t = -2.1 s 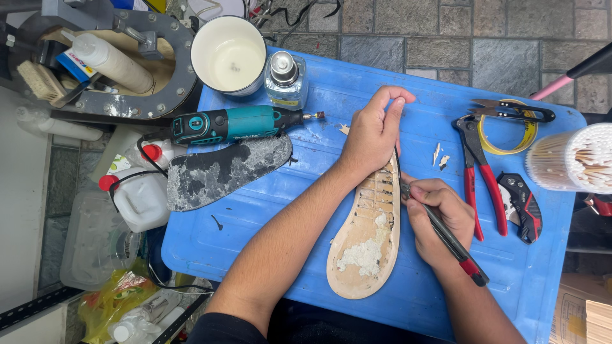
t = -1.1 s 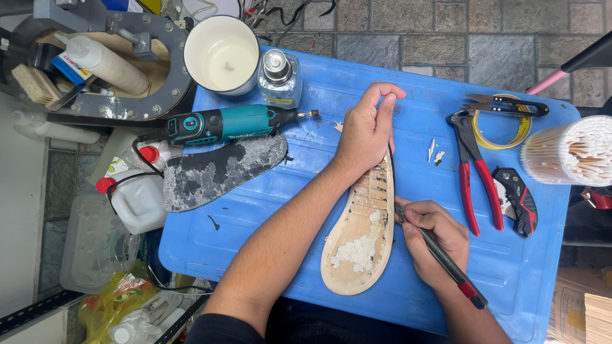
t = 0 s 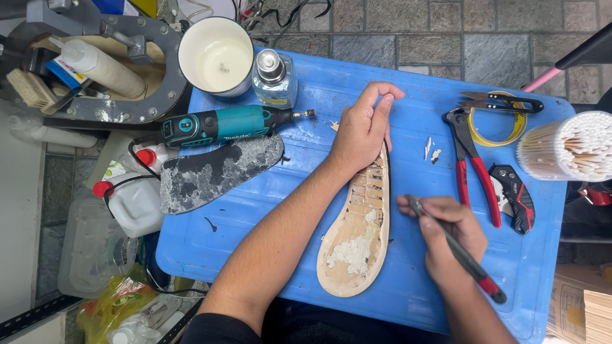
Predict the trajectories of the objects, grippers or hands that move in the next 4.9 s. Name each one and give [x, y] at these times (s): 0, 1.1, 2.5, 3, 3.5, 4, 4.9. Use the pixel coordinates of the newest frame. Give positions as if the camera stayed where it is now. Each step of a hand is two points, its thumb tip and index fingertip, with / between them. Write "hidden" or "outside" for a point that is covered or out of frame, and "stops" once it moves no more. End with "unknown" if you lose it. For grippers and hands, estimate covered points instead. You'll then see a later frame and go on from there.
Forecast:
gray and red utility knife: [455, 248] [442, 196] [437, 242] [440, 255] [445, 252] [438, 260] [451, 207]
left hand: [393, 98]/[400, 97] [397, 97]/[404, 96] [395, 96]/[403, 96] [395, 99]/[403, 97] [407, 158]/[384, 153] [397, 164]/[395, 149] [395, 169]/[401, 139]
right hand: [426, 216]/[428, 210] [404, 168]/[406, 166] [405, 209]/[407, 210] [405, 224]/[408, 229] [411, 220]/[415, 219] [400, 230]/[407, 230] [415, 184]/[421, 175]

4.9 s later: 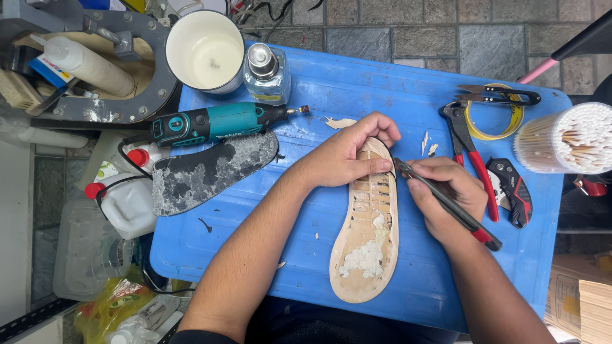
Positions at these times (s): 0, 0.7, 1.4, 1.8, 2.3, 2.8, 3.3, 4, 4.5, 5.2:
gray and red utility knife: [447, 204] [444, 206] [446, 213] [456, 217] [442, 210] [443, 214] [448, 212] [443, 202] [444, 208] [446, 231]
left hand: [391, 167]/[397, 136] [390, 170]/[379, 147] [391, 169]/[378, 146] [389, 166]/[378, 145] [388, 166]/[382, 144] [387, 164]/[378, 141] [382, 170]/[395, 162] [381, 168]/[383, 166] [383, 156]/[379, 156] [381, 150]/[381, 152]
right hand: [411, 181]/[417, 172] [404, 184]/[409, 179] [407, 188]/[412, 190] [418, 191]/[423, 189] [407, 184]/[413, 183] [406, 192]/[410, 192] [411, 191]/[416, 188] [407, 184]/[406, 173] [406, 184]/[406, 180] [407, 207]/[404, 203]

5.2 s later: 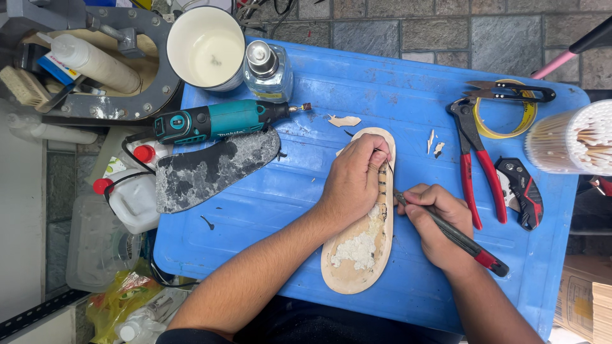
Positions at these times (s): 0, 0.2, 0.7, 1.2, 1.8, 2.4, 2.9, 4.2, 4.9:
gray and red utility knife: [450, 232] [451, 239] [458, 196] [454, 199] [459, 226] [456, 194] [451, 203] [450, 244] [472, 211]
left hand: [382, 150]/[383, 152] [382, 150]/[383, 151] [390, 155]/[387, 155] [386, 151]/[383, 153] [384, 152]/[383, 153] [390, 158]/[386, 159] [383, 154]/[382, 157] [395, 160]/[384, 166] [392, 166]/[384, 177]
right hand: [410, 207]/[406, 203] [413, 215]/[407, 211] [420, 175]/[417, 167] [414, 180]/[409, 174] [416, 211]/[412, 210] [418, 177]/[415, 170] [411, 183]/[409, 181] [408, 213]/[411, 210] [439, 187]/[442, 184]

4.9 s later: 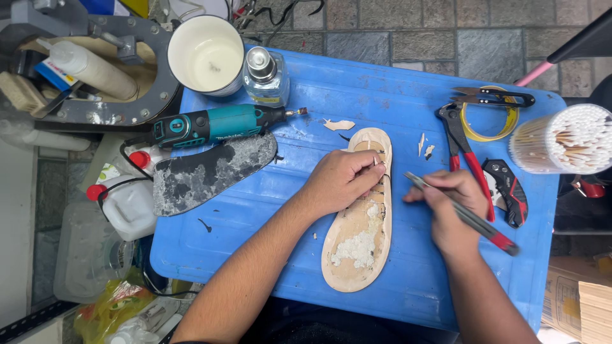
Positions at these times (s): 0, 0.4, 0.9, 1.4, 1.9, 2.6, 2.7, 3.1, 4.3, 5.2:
gray and red utility knife: [462, 212] [441, 205] [441, 210] [445, 230] [440, 217] [434, 224] [435, 226] [446, 236] [426, 240] [435, 217]
left hand: [385, 168]/[377, 179] [384, 170]/[375, 177] [385, 169]/[376, 178] [385, 175]/[373, 180] [383, 180]/[373, 181] [383, 179]/[375, 179] [384, 178]/[372, 180] [382, 181]/[371, 181] stops
right hand: [430, 188]/[433, 186] [405, 184]/[407, 180] [404, 189]/[404, 187] [406, 211]/[406, 210] [405, 193]/[406, 187] [400, 197]/[403, 195] [401, 200]/[405, 199] [407, 212]/[406, 211] [394, 208]/[402, 209] [401, 197]/[402, 189]

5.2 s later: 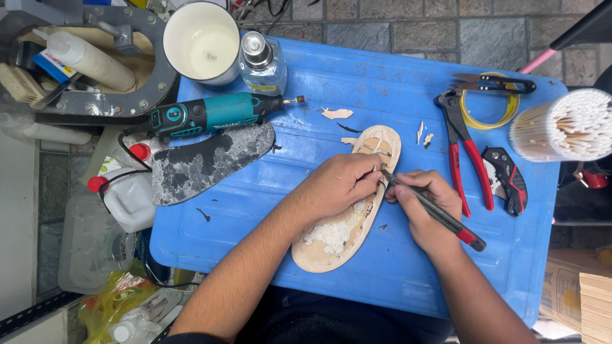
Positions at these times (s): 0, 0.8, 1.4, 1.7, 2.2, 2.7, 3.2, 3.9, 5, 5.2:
beige shoe sole: [354, 204] [350, 205] [360, 183] [356, 182] [350, 182] [346, 179] [349, 182] stops
gray and red utility knife: [433, 209] [438, 224] [449, 174] [448, 182] [419, 176] [408, 164] [404, 165] [402, 180] [407, 163] [406, 164]
left hand: [380, 178]/[368, 178] [375, 178]/[364, 181] [383, 159]/[377, 147] [376, 157]/[374, 154] [373, 159]/[373, 150] [374, 148]/[372, 143] [377, 143]/[371, 137] stops
right hand: [399, 189]/[400, 181] [404, 202]/[404, 199] [417, 152]/[417, 145] [410, 163]/[413, 153] [426, 157]/[420, 141] [400, 162]/[397, 151] [379, 160]/[386, 149] [381, 173]/[386, 165] [384, 157]/[390, 146] [382, 158]/[386, 148]

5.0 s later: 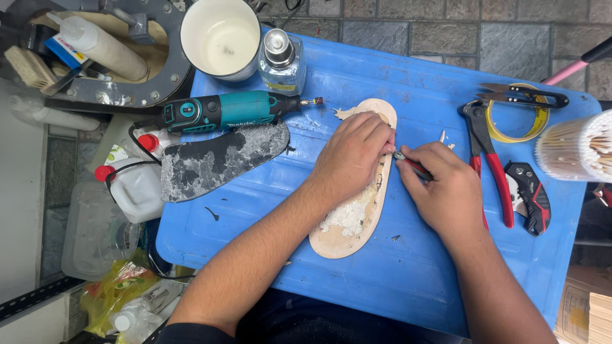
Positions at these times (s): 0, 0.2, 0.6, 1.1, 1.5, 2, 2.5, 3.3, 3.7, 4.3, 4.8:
beige shoe sole: [367, 188] [367, 189] [369, 189] [369, 190] [373, 191] [371, 192] [373, 192] [373, 191] [367, 169] stops
gray and red utility knife: [424, 173] [423, 174] [419, 179] [427, 190] [423, 175] [419, 184] [419, 186] [420, 194] [418, 194] [431, 191] [417, 197]
left hand: [394, 147]/[385, 141] [395, 147]/[386, 141] [395, 145]/[388, 141] [386, 141]/[386, 135] [392, 149]/[391, 138] [394, 150]/[390, 136] [395, 150]/[391, 135] [392, 174]/[387, 158] [380, 180]/[381, 170] [384, 187]/[378, 178] [380, 179]/[381, 171]
right hand: [401, 166]/[407, 155] [398, 166]/[403, 156] [397, 168]/[402, 162] [403, 186]/[408, 175] [399, 166]/[404, 154] [397, 176]/[403, 169] [397, 177]/[405, 173] [398, 184]/[404, 180] [398, 184]/[403, 180] [405, 183]/[409, 171] [399, 188]/[404, 185]

